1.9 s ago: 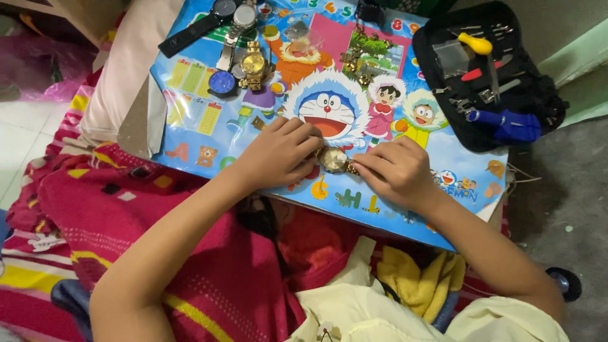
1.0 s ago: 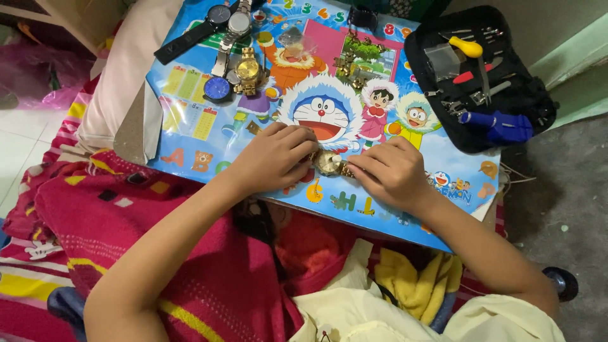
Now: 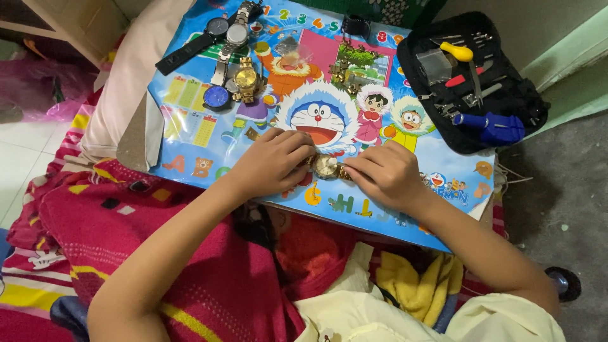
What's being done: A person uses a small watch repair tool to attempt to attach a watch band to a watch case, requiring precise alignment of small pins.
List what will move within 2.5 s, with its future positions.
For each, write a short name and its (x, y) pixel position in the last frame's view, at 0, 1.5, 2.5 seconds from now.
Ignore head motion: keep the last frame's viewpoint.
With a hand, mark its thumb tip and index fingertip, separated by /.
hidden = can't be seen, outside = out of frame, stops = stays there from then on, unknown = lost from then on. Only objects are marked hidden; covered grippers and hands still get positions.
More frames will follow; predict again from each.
small silver watch pin tool: (341, 156) (327, 188) (343, 164)
right hand: (346, 166)/(346, 161) (342, 182)/(338, 167) (347, 165)/(348, 159)

